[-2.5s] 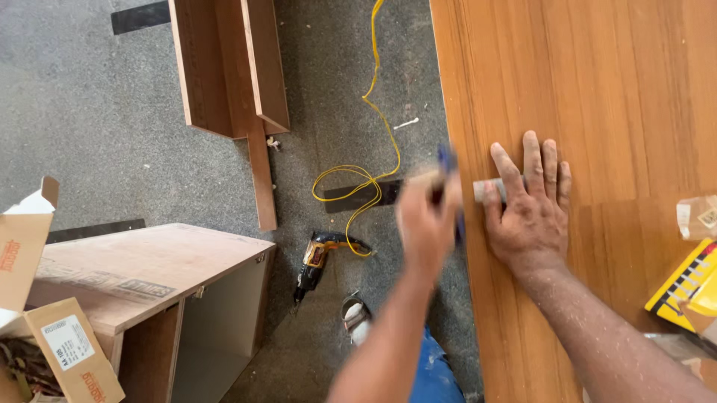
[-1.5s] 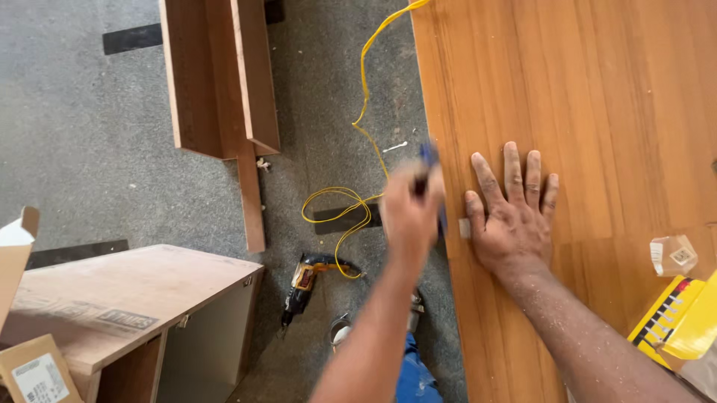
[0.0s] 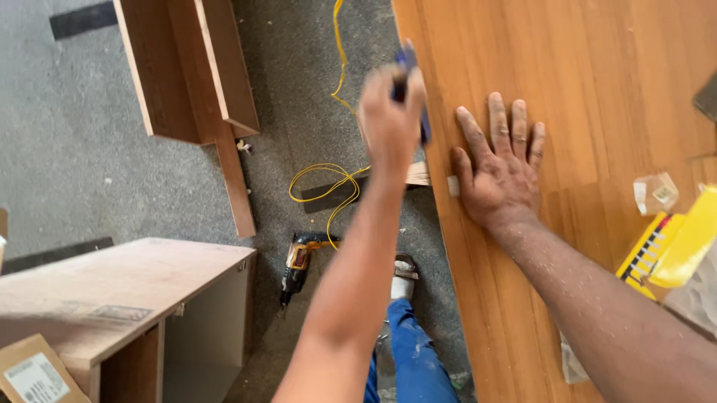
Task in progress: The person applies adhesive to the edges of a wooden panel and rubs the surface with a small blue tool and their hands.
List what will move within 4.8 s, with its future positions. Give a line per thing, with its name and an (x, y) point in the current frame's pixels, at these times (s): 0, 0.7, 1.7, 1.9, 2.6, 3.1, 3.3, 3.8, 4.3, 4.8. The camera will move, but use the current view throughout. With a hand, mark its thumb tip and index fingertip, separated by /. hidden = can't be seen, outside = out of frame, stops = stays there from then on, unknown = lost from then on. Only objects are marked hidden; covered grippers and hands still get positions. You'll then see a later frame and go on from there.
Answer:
blue hand sanding block: (411, 92) (431, 237) (402, 130) (399, 75) (434, 231) (410, 130) (436, 241) (427, 197) (408, 121) (398, 72)
left hand: (415, 82)/(407, 86) (436, 231)/(426, 219) (410, 110)/(395, 105) (402, 51)/(391, 49) (440, 223)/(430, 214) (416, 113)/(406, 112) (443, 226)/(432, 217) (433, 192)/(424, 185) (412, 107)/(402, 109) (402, 63)/(392, 65)

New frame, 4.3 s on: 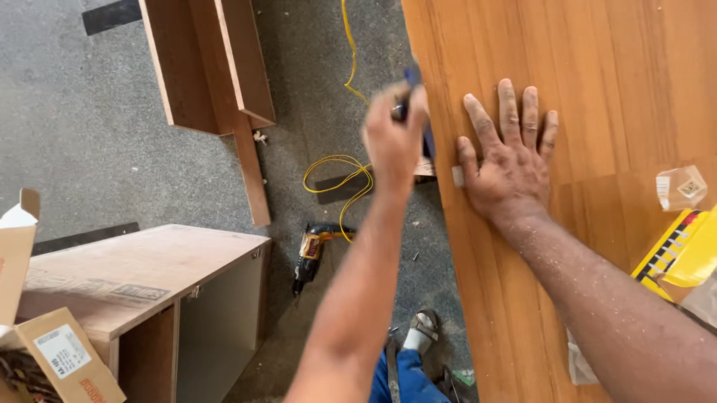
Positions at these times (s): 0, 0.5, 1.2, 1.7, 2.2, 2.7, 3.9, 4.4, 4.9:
blue hand sanding block: (417, 109) (408, 59) (410, 72) (416, 120) (439, 239) (377, 137) (446, 259) (435, 179) (418, 86)
left hand: (421, 94)/(411, 97) (412, 49)/(402, 51) (411, 53)/(401, 54) (425, 109)/(417, 111) (444, 227)/(434, 217) (350, 129)/(368, 111) (457, 265)/(447, 246) (440, 176)/(434, 169) (422, 74)/(416, 73)

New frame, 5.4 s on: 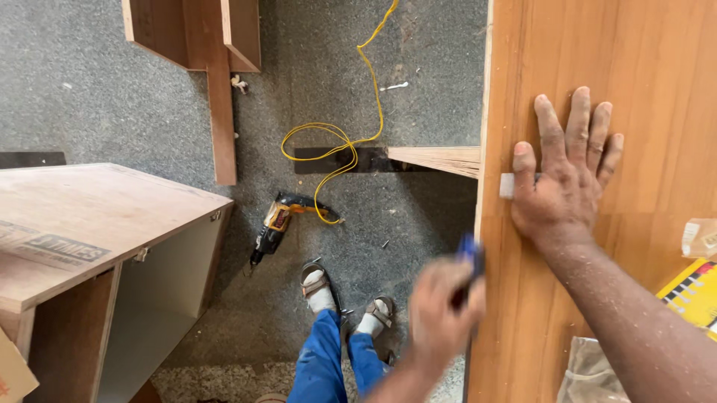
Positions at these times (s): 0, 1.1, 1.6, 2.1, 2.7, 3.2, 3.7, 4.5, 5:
blue hand sanding block: (468, 280) (488, 84) (471, 185) (475, 235) (478, 57) outside (471, 107) (469, 82) (470, 285)
left hand: (482, 283)/(470, 265) (495, 70)/(478, 62) (478, 182)/(469, 177) (482, 219)/(473, 210) (496, 35)/(476, 31) outside (484, 94)/(466, 89) (479, 78)/(462, 75) (477, 274)/(470, 259)
right hand: (520, 149)/(542, 100) (525, 140)/(534, 90) (521, 141)/(529, 92) (522, 144)/(531, 90) (518, 142)/(528, 90) (516, 140)/(526, 87) (519, 133)/(531, 83) (520, 128)/(531, 78) (521, 135)/(533, 83)

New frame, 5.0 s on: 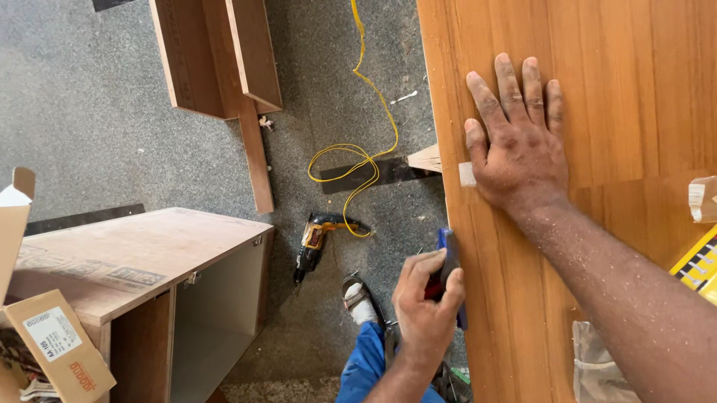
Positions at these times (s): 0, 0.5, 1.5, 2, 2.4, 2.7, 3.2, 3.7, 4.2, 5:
blue hand sanding block: (450, 275) (442, 226) outside (447, 278) (432, 125) (447, 272) (408, 213) (423, 358) outside outside
left hand: (457, 264)/(447, 250) (448, 216)/(438, 206) outside (453, 264)/(444, 254) (440, 118)/(430, 114) (456, 257)/(447, 243) (403, 201)/(404, 192) (421, 347)/(417, 331) outside/(426, 384) outside
right hand: (474, 125)/(477, 75) (471, 124)/(474, 73) (467, 121)/(474, 68) (470, 123)/(475, 74) (469, 121)/(475, 70) (473, 122)/(480, 71) (472, 121)/(479, 74) (464, 331)/(484, 274) outside outside

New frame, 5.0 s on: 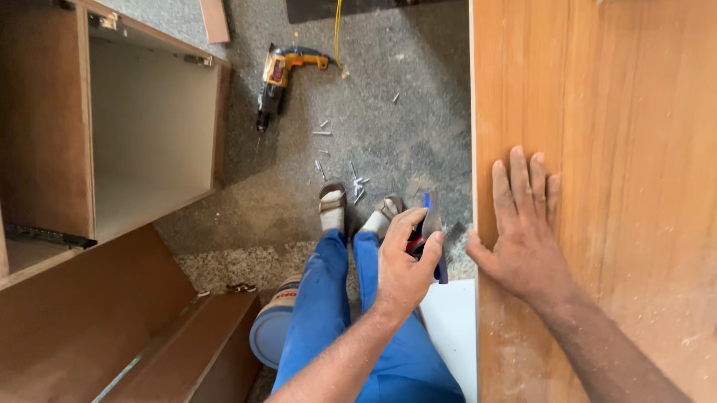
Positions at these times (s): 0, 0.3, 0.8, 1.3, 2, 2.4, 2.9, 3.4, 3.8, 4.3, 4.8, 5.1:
blue hand sanding block: (432, 236) (456, 280) (463, 340) outside outside (480, 307) (482, 304) (473, 365) (475, 361) (482, 271) (480, 221) (477, 381)
left hand: (436, 238)/(425, 213) (461, 296)/(451, 261) (475, 354)/(467, 326) outside outside (485, 321)/(477, 304) (492, 315)/(482, 303) (490, 364)/(480, 350) (485, 367)/(477, 354) (489, 286)/(479, 271) (483, 238)/(472, 222) (489, 389)/(478, 366)
right hand: (469, 239)/(501, 167) (500, 223)/(523, 173) (505, 250)/(528, 200) (473, 316)/(506, 267) (514, 315)/(541, 272) (498, 244)/(514, 201) (522, 231)/(529, 190) (520, 236)/(520, 190) (518, 234)/(521, 188) (520, 236)/(525, 190) (519, 231)/(524, 185) (523, 230)/(527, 184)

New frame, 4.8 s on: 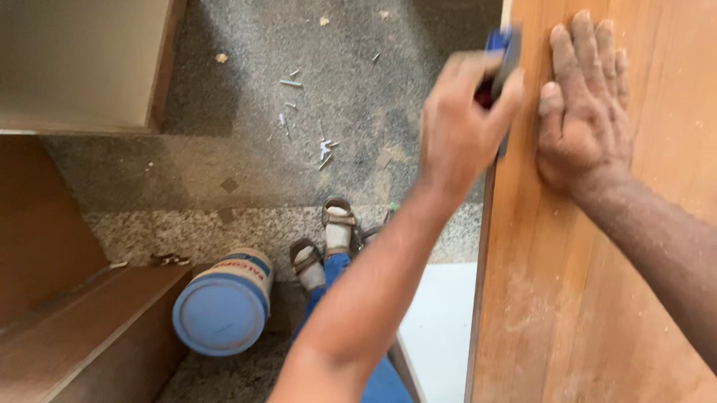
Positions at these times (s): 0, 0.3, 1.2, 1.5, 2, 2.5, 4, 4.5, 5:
blue hand sanding block: (502, 81) (481, 292) (495, 127) (480, 266) (487, 143) (496, 108) (494, 88) (483, 183) (482, 210)
left hand: (504, 102)/(489, 88) (496, 302)/(483, 273) (514, 141)/(499, 129) (495, 272)/(483, 254) (502, 152)/(491, 138) (502, 105)/(488, 88) (509, 71)/(493, 55) (501, 175)/(485, 164) (496, 193)/(485, 181)

